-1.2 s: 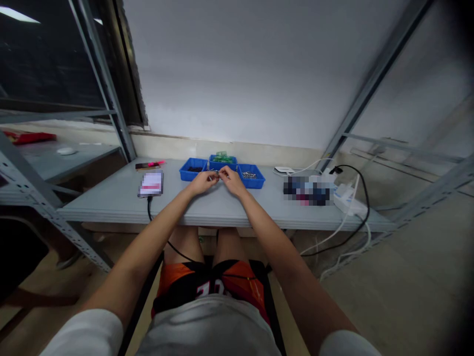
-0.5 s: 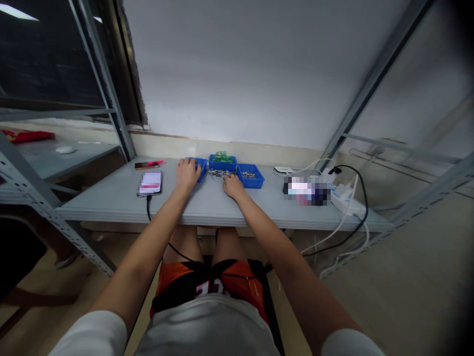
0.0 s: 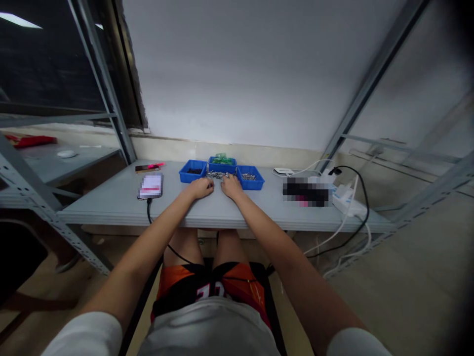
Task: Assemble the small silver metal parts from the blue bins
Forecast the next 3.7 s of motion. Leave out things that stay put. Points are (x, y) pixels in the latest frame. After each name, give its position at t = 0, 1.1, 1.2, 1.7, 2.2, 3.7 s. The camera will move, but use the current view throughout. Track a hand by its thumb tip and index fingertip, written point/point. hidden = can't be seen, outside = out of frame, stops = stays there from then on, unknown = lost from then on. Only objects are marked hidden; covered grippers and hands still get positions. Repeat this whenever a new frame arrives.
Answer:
small silver metal part: hidden (212, 182) (213, 179) (216, 175) stops
left hand: (213, 188)/(213, 187) (213, 185)/(214, 186) (213, 183)/(214, 184) (216, 177)/(216, 177) (214, 179)/(216, 180) (214, 173)/(216, 174)
right hand: (223, 182)/(224, 179) (221, 181)/(214, 177) (221, 180)/(216, 178) (218, 180)/(214, 180) (220, 175)/(217, 175) (223, 172)/(221, 172)

